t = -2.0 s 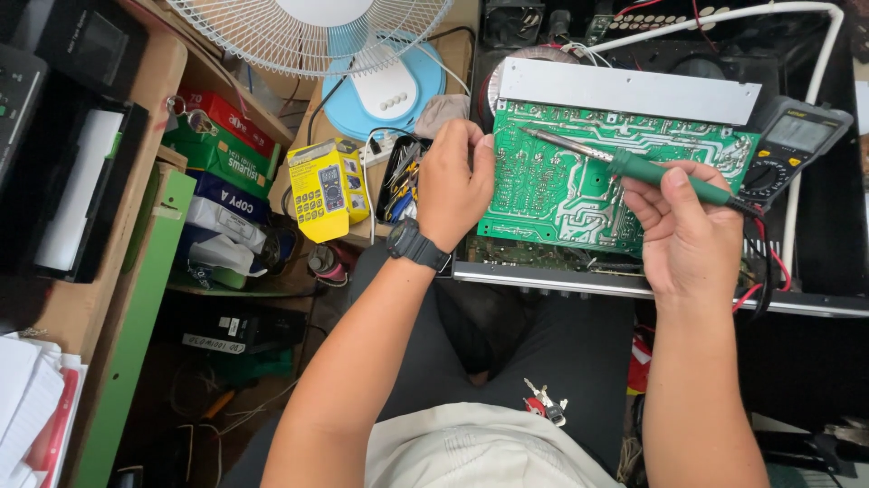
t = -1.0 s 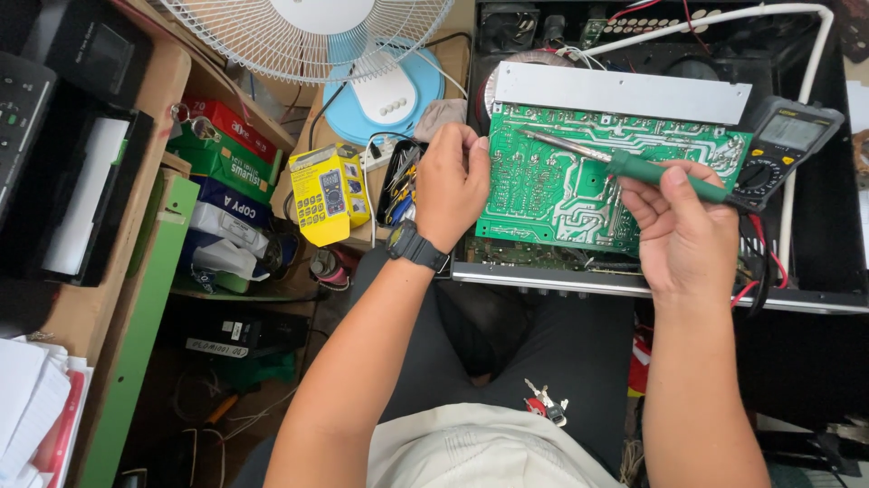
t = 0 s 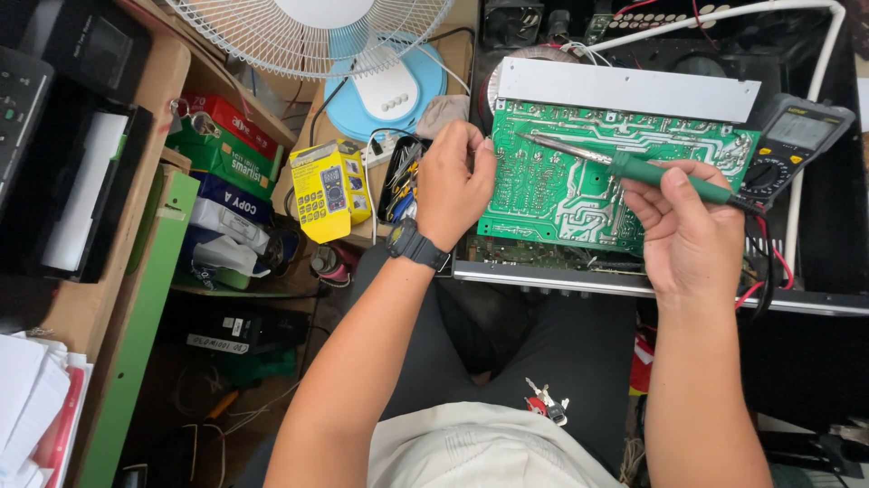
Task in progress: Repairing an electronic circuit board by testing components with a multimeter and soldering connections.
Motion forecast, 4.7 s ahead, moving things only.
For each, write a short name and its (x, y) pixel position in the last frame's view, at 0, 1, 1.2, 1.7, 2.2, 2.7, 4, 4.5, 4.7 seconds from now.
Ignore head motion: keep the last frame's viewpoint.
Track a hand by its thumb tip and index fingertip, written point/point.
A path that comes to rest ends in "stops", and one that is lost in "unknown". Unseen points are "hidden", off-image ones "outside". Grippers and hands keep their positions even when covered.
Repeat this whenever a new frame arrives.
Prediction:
right hand: (670, 172)/(673, 171) (681, 171)/(685, 170) stops

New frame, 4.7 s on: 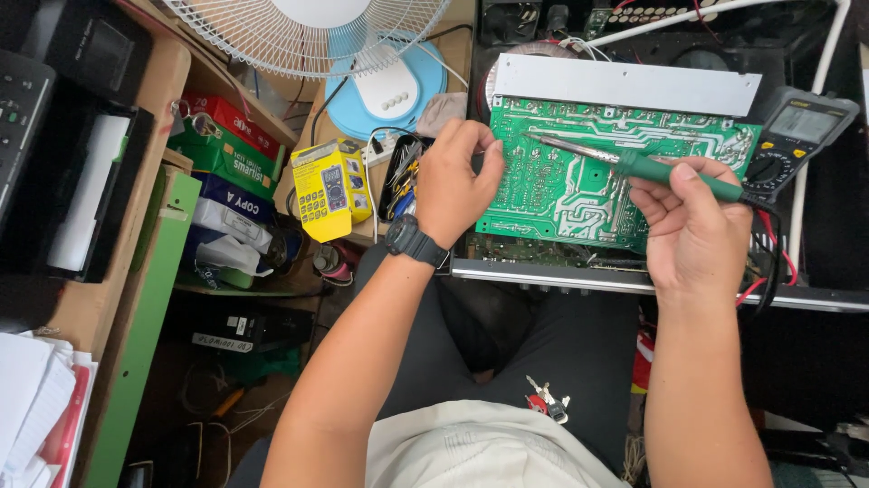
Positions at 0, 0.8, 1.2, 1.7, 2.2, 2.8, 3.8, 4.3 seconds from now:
green-handled soldering iron: (638, 164) (645, 163) (651, 161) (660, 121) (662, 124) (656, 124) stops
right hand: (679, 169)/(686, 168) (685, 168)/(690, 168) (696, 159)/(701, 161) (708, 106)/(711, 113) (713, 113)/(715, 121) (706, 110)/(711, 118) stops

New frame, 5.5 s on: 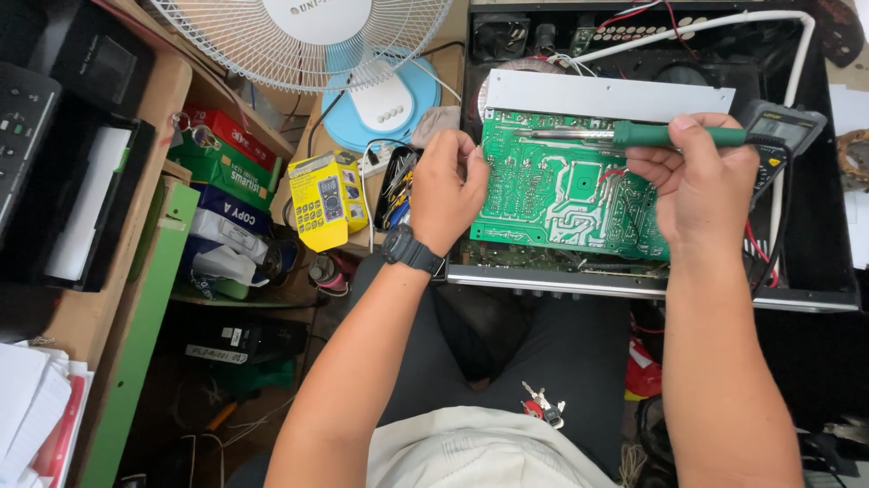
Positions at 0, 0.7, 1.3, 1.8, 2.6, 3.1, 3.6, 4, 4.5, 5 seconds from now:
right hand: (679, 120)/(680, 127) (664, 121)/(670, 126) stops

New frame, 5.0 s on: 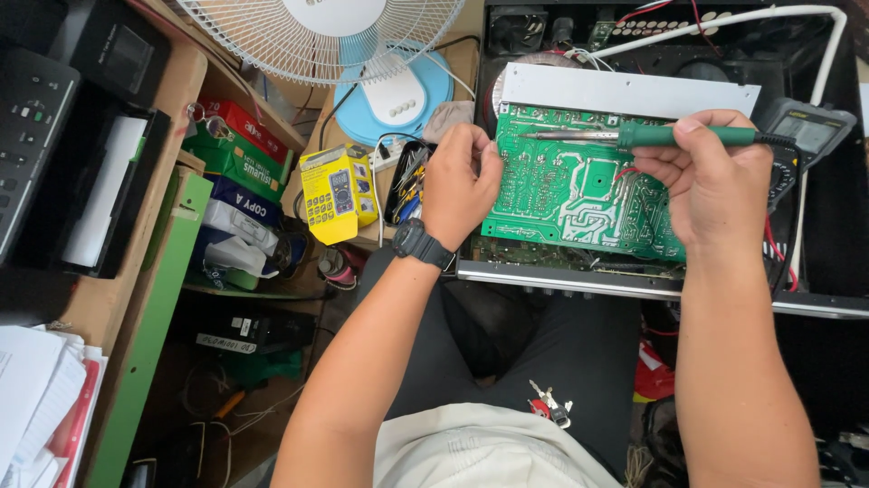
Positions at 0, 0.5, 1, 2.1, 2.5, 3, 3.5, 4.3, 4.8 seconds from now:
green-handled soldering iron: (639, 136) (643, 134) (644, 132) (641, 135) (644, 156) (629, 166) stops
right hand: (680, 124)/(687, 127) (687, 123)/(692, 125) (686, 122)/(693, 125) (685, 128)/(691, 127) (675, 169)/(693, 151) (658, 182)/(677, 165) (661, 172)/(676, 161) stops

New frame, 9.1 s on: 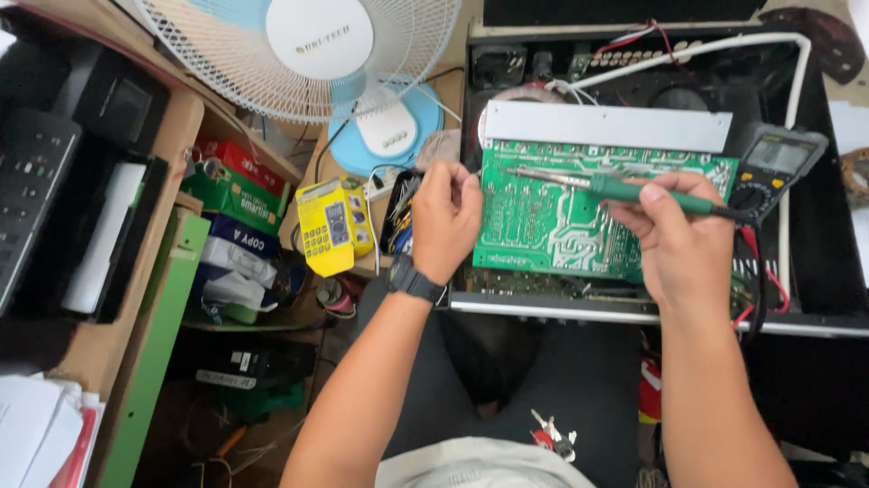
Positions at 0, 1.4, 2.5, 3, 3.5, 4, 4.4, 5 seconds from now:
green-handled soldering iron: (614, 188) (660, 196) (661, 207) (683, 198) (669, 197) (663, 194) stops
thin solder wire: (481, 171) (476, 170) (506, 162) (530, 172) stops
left hand: (467, 179)/(464, 192) (469, 177)/(465, 187) (497, 166)/(493, 175) (517, 174)/(515, 173) stops
right hand: (648, 190)/(654, 191) (725, 195)/(710, 201) (707, 209)/(707, 213) (748, 190)/(740, 202) (728, 185)/(714, 204) (719, 182)/(710, 200) (724, 181)/(713, 198) (716, 182)/(706, 195)

